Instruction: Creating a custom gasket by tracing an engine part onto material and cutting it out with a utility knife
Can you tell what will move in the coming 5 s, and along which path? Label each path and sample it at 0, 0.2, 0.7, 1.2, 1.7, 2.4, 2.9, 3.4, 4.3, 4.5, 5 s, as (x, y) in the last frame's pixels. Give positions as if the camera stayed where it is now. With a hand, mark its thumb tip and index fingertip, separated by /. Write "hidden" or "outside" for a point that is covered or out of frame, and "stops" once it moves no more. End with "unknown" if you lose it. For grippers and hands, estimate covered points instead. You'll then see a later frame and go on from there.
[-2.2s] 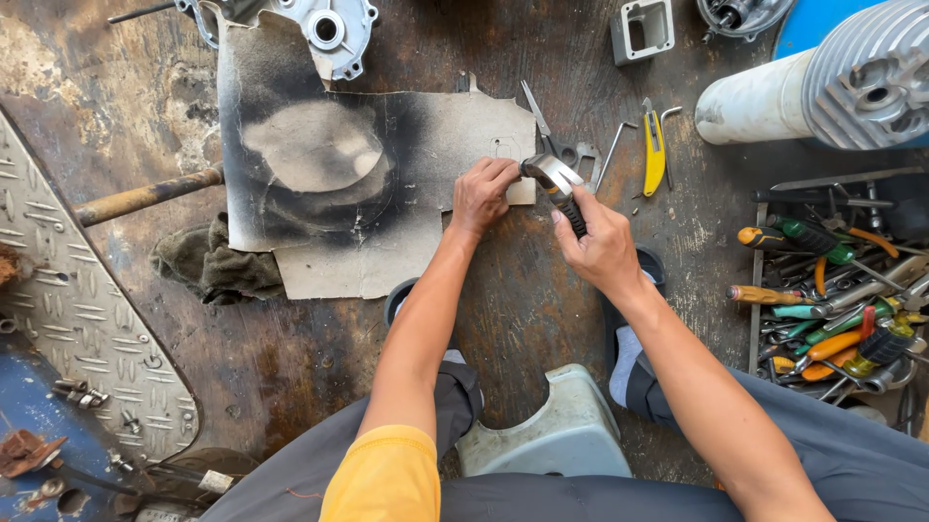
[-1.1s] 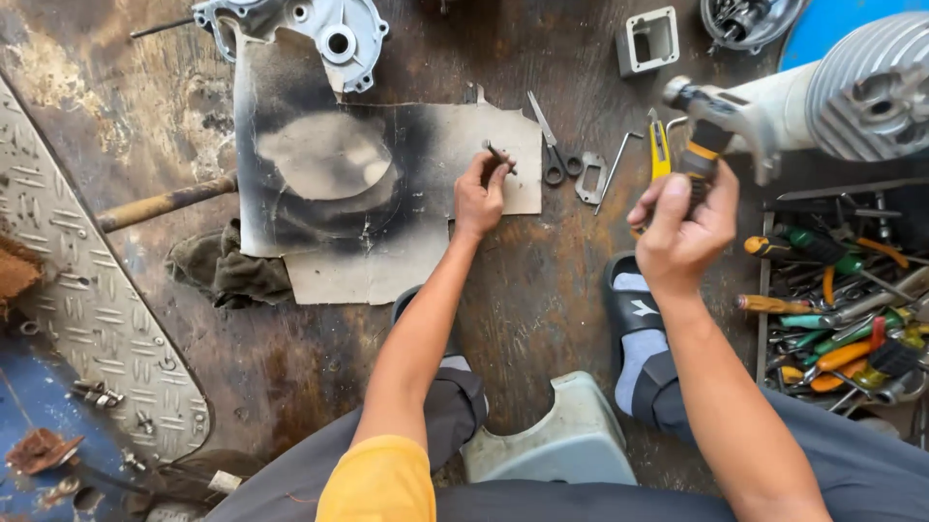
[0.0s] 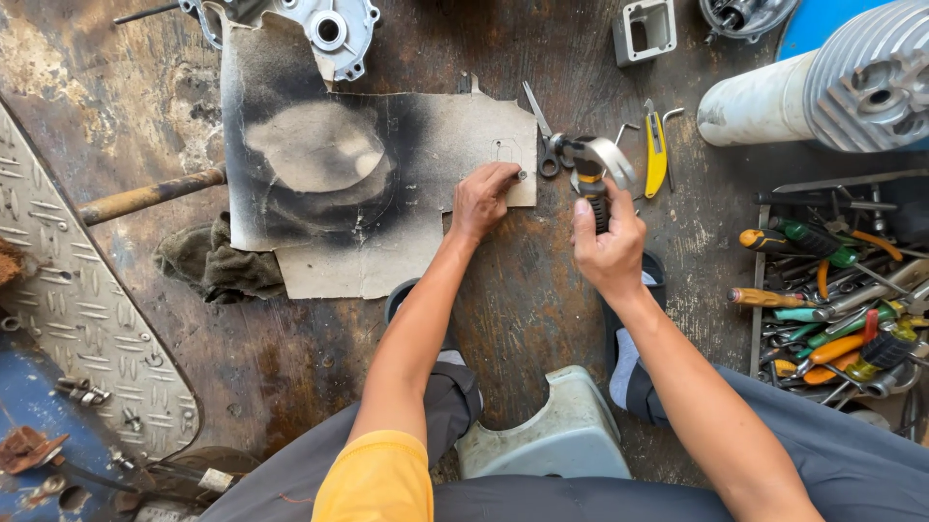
claw hammer with black and yellow grip: (591, 180) (578, 184) (571, 191) (547, 203) (555, 200) (576, 217) (576, 197) (549, 153) (604, 206) stops
metal nail punch: (521, 174) (520, 174) (522, 176) (521, 173) hidden hidden (516, 175) (516, 177) (488, 159) (478, 147) (476, 139)
left hand: (513, 178)/(519, 171) (515, 176)/(519, 170) (514, 177)/(520, 171) (514, 174)/(523, 169) (510, 178)/(523, 172) (503, 177)/(524, 169) (502, 176)/(520, 168) (504, 181)/(518, 174) (506, 169)/(501, 160) (498, 152)/(490, 146) (495, 141)/(486, 136)
right hand: (583, 201)/(591, 184) (578, 205)/(585, 189) (566, 211)/(576, 199) (557, 219)/(564, 194) (557, 221)/(574, 195) (564, 224)/(577, 204) (559, 220)/(577, 199) (526, 178)/(555, 158) (519, 189)/(522, 175) (533, 153)/(518, 155) (531, 142)/(517, 140)

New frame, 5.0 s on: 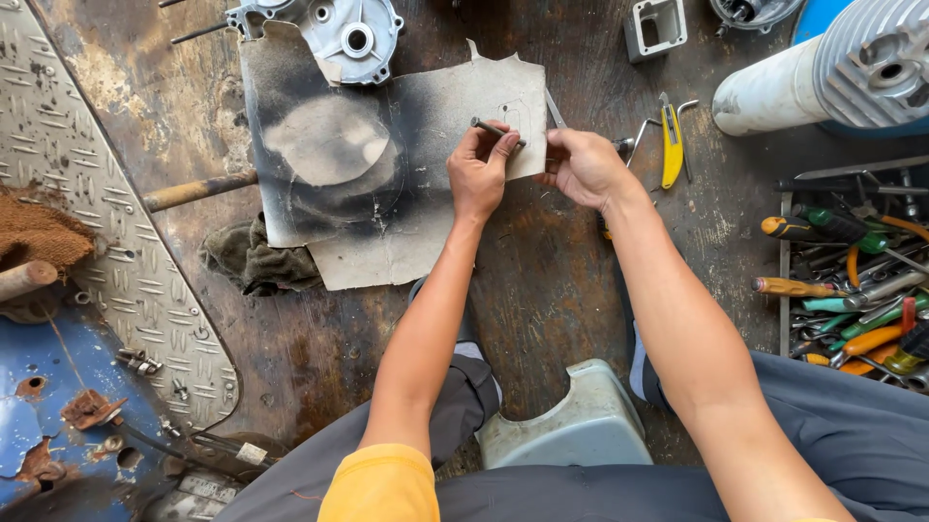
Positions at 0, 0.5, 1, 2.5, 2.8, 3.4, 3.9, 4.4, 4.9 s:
claw hammer with black and yellow grip: (615, 181) (615, 181) (615, 181) (615, 181) (615, 181) (615, 181) (615, 181) (615, 181) (603, 202)
metal nail punch: (496, 132) (468, 125) (471, 129) (480, 145) (483, 161) (460, 145) (473, 156) (467, 149) (451, 160)
paint-stained gasket sheet: (392, 160) (381, 158) (381, 157) (386, 161) (389, 161) (390, 162) (382, 157) (382, 148) (370, 163)
left hand: (515, 133)/(507, 129) (488, 128)/(483, 121) (489, 131)/(482, 125) (498, 143)/(489, 146) (492, 140)/(484, 164) (474, 144)/(470, 168) (509, 176)/(475, 137) (474, 169)/(466, 148) (468, 169)/(460, 150)
right hand: (550, 136)/(537, 135) (511, 132)/(507, 133) (512, 142)/(512, 135) (523, 144)/(513, 149) (528, 159)/(520, 157) (534, 158)/(529, 148) (507, 127)/(501, 129) (524, 195)/(540, 155) (580, 198)/(616, 167)

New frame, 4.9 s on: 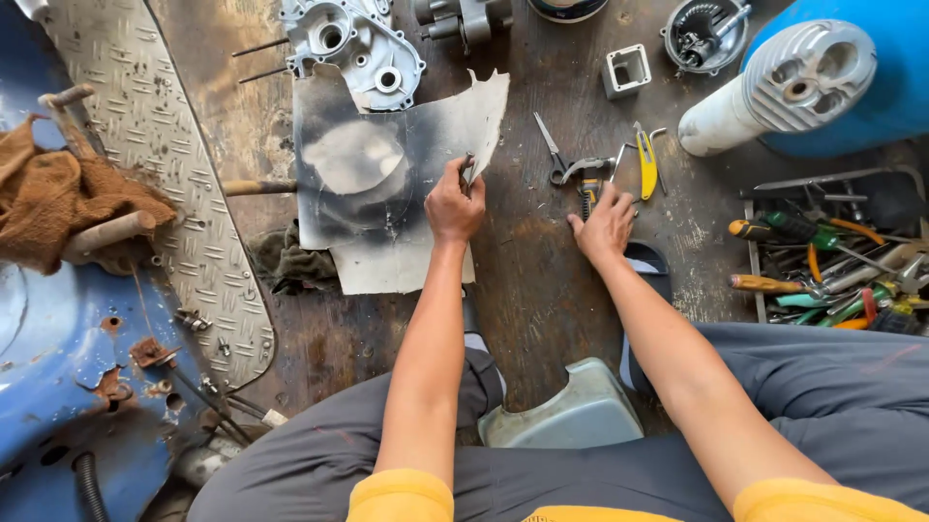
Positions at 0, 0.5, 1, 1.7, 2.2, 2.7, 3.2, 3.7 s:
claw hammer with black and yellow grip: (589, 190) (613, 121) (609, 121) (648, 137) (632, 149) (579, 132) (641, 146) (634, 181)
metal nail punch: (466, 170) (438, 148) (430, 172) (454, 174) (443, 167) (440, 183) (425, 164) (510, 194)
paint-stained gasket sheet: (398, 175) (377, 175) (372, 191) (389, 184) (383, 179) (381, 191) (371, 179) (426, 183)
left hand: (480, 177)/(473, 161) (453, 157)/(443, 147) (445, 176)/(435, 167) (468, 182)/(459, 170) (461, 181)/(451, 170) (452, 181)/(443, 176) (444, 158)/(436, 155) (507, 197)/(504, 185)
right hand: (577, 215)/(606, 185) (609, 128)/(617, 123) (605, 111)/(609, 104) (639, 134)/(627, 138) (615, 144)/(598, 156) (586, 118)/(578, 113) (629, 150)/(640, 137) (614, 210)/(632, 181)

